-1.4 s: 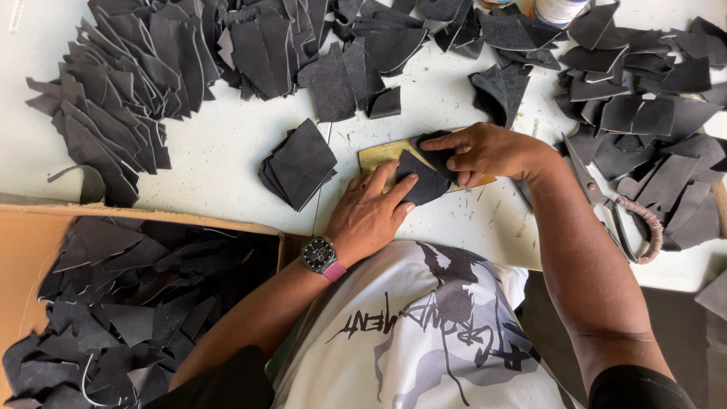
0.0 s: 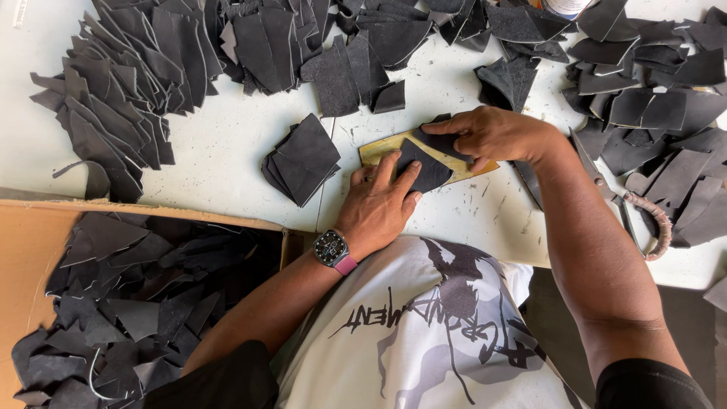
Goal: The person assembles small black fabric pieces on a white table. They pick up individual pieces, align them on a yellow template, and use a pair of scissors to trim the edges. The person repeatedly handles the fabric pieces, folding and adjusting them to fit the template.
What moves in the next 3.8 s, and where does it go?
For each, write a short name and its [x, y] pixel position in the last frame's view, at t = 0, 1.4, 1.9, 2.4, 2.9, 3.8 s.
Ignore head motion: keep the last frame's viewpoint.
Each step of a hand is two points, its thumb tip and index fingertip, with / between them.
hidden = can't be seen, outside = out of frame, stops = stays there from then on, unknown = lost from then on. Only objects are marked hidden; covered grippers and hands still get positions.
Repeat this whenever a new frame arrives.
black fabric piece: [423, 168] [410, 168] [435, 165] [439, 173] [442, 170] [447, 178]
small black fabric piece: [438, 136] [439, 148] [473, 164] [475, 176] stops
left hand: [418, 199]/[415, 163] [411, 184]/[409, 138] [447, 147]/[452, 142] [450, 157]/[457, 136] [452, 155]/[452, 129] [461, 138]/[460, 138]
right hand: [458, 149]/[420, 130] [442, 166]/[424, 108] [472, 146]/[465, 123] [478, 149]/[474, 147] stops

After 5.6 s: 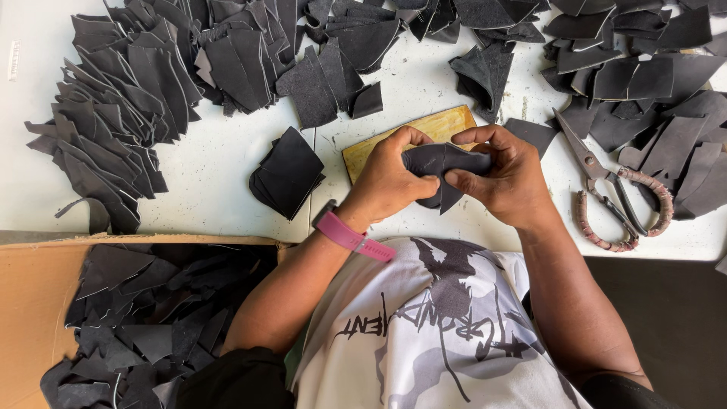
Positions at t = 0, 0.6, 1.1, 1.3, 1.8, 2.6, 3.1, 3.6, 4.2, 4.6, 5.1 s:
black fabric piece: [432, 168] [426, 129] [428, 133] [424, 142] [430, 130] [438, 130] [451, 131] [422, 157] [411, 145] [407, 145] [407, 140]
small black fabric piece: [460, 168] [468, 120] [470, 129] [467, 138] [469, 124] [476, 130] [491, 130] [448, 152] [435, 137] stops
left hand: [434, 181]/[429, 149] [444, 165]/[443, 140] [435, 165]/[441, 140] [432, 172]/[440, 139] [436, 166]/[434, 151] [439, 151]/[434, 136] [452, 144]/[445, 118] [411, 151]/[414, 129] [405, 162]/[400, 129] [405, 165]/[398, 131] [406, 176]/[394, 128]
right hand: [449, 176]/[457, 141] [470, 157]/[474, 149] [463, 166]/[460, 156] [474, 167]/[470, 164] [458, 163]/[464, 163] [451, 153]/[451, 148] [482, 140]/[469, 137] [445, 167]/[465, 176] [414, 179]/[413, 145] [415, 184]/[410, 150] [417, 183]/[407, 151]

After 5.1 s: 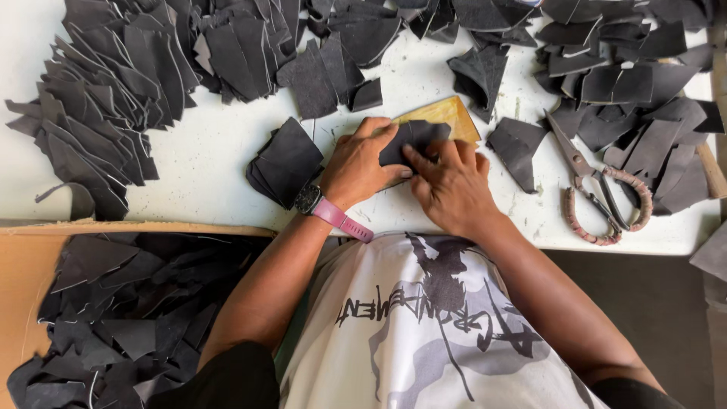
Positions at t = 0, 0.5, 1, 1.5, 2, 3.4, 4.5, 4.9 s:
black fabric piece: [407, 141] [402, 144] [409, 143] [410, 143] [419, 148] [406, 166] [410, 166] [417, 162]
yellow template: [415, 139] [415, 139] [415, 139] [415, 139] [415, 139] [411, 167] [418, 168] [413, 185]
left hand: [404, 176]/[393, 128] [407, 178]/[395, 127] [408, 176]/[393, 129] [408, 176]/[394, 127] [409, 172]/[398, 107] [394, 153]/[395, 136] [400, 156]/[399, 138] [405, 152]/[393, 118]
right hand: [416, 182]/[407, 151] [415, 166]/[410, 135] [426, 186]/[410, 154] [428, 190]/[417, 153] [461, 191]/[461, 181] [436, 190]/[441, 172] [462, 197]/[459, 153] [431, 145]/[435, 107]

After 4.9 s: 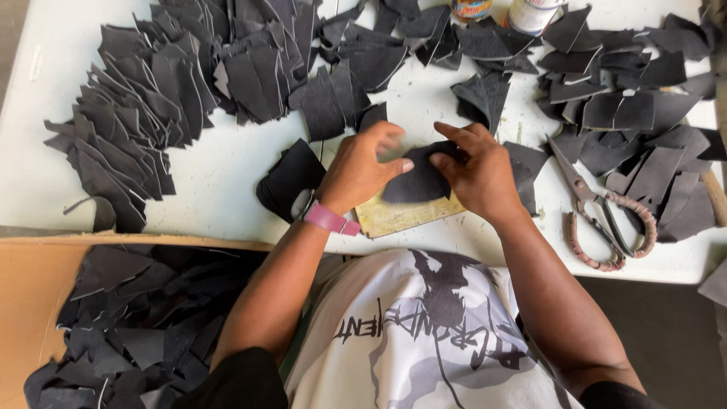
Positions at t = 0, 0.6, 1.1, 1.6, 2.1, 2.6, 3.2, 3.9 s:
black fabric piece: [420, 176] [418, 175] [417, 176] [419, 178] [427, 166] [424, 72] [494, 41] [505, 33]
scissors with wrapped handles: [596, 204] [596, 204] [596, 204] [596, 204] [596, 204] [635, 206] [516, 178] [510, 170]
left hand: [409, 167]/[398, 133] [390, 172]/[396, 159] [405, 187]/[393, 159] [406, 191]/[393, 164] [410, 195]/[423, 174] [430, 133]/[431, 86] [512, 103]/[506, 48] [510, 106]/[513, 52]
right hand: [435, 160]/[438, 124] [454, 194]/[474, 177] [429, 211]/[429, 192] [441, 230]/[436, 202] [558, 209]/[567, 185] [620, 237]/[649, 222] [487, 180]/[471, 181] [478, 171]/[478, 192]

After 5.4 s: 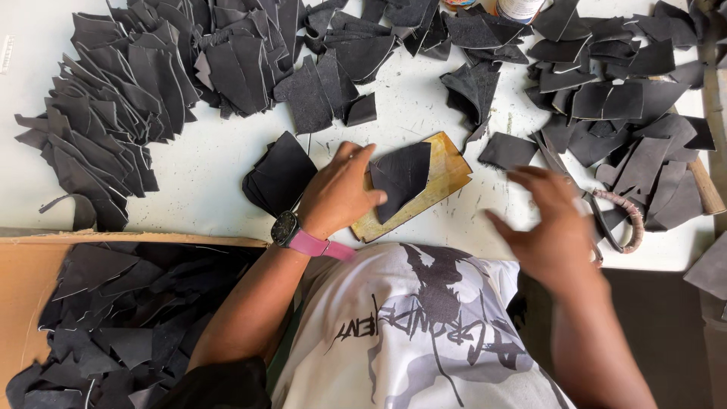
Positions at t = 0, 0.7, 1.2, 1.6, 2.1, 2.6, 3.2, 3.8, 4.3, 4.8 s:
black fabric piece: [400, 178] [403, 185] [414, 171] [390, 179] [407, 180] [409, 178] [410, 178] [417, 157] [411, 177] [411, 179]
left hand: [381, 199]/[372, 147] [385, 193]/[377, 169] [391, 173]/[393, 149] [392, 154]/[402, 145] [392, 160]/[401, 138] [395, 161]/[398, 144] [396, 158]/[401, 143] [394, 157]/[394, 132] [384, 183]/[370, 152] [388, 189]/[380, 159]
right hand: [489, 218]/[511, 176] [424, 205]/[432, 176] [442, 217]/[442, 180] [441, 217]/[462, 170] [441, 220]/[442, 189] [448, 207]/[446, 191] [441, 214]/[443, 200] [452, 201]/[464, 177] [431, 213]/[434, 190] [429, 205]/[436, 177]

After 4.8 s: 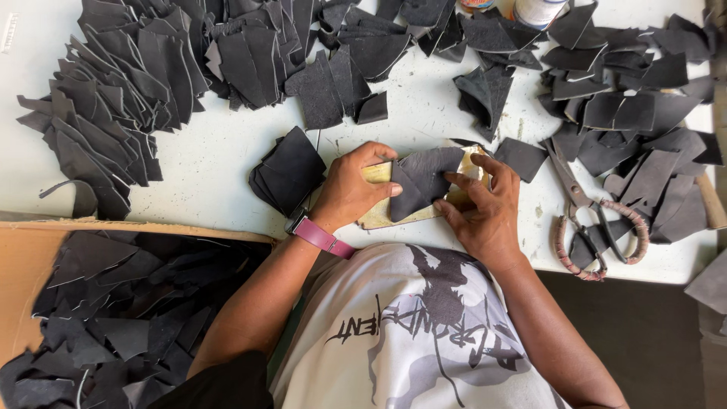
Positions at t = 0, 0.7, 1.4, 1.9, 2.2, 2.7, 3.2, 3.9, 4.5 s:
black fabric piece: [423, 180] [422, 177] [393, 160] [404, 164] [300, 144] [301, 156] hidden hidden hidden
small stack of trimmed black fabric pieces: [286, 170] [286, 170] [286, 170] [286, 170] [286, 170] [293, 167] [258, 153] [248, 171] [248, 171]
black fabric scrap: [315, 95] [315, 95] [315, 95] [315, 95] [315, 95] [315, 95] [315, 95] [323, 86] [357, 131]
left hand: [399, 189]/[392, 157] [397, 181]/[395, 164] [366, 157]/[365, 133] [377, 159]/[376, 139] [278, 156]/[267, 137] [318, 193]/[303, 139] [314, 175]/[263, 108] [338, 120]/[334, 117] [343, 120]/[344, 122]
right hand: [439, 207]/[449, 179] [443, 205]/[449, 178] [447, 200]/[452, 179] [447, 201]/[452, 179] [447, 198]/[450, 178] [444, 199]/[447, 181] [449, 197]/[450, 177] [444, 199]/[450, 182] [388, 172]/[388, 165]

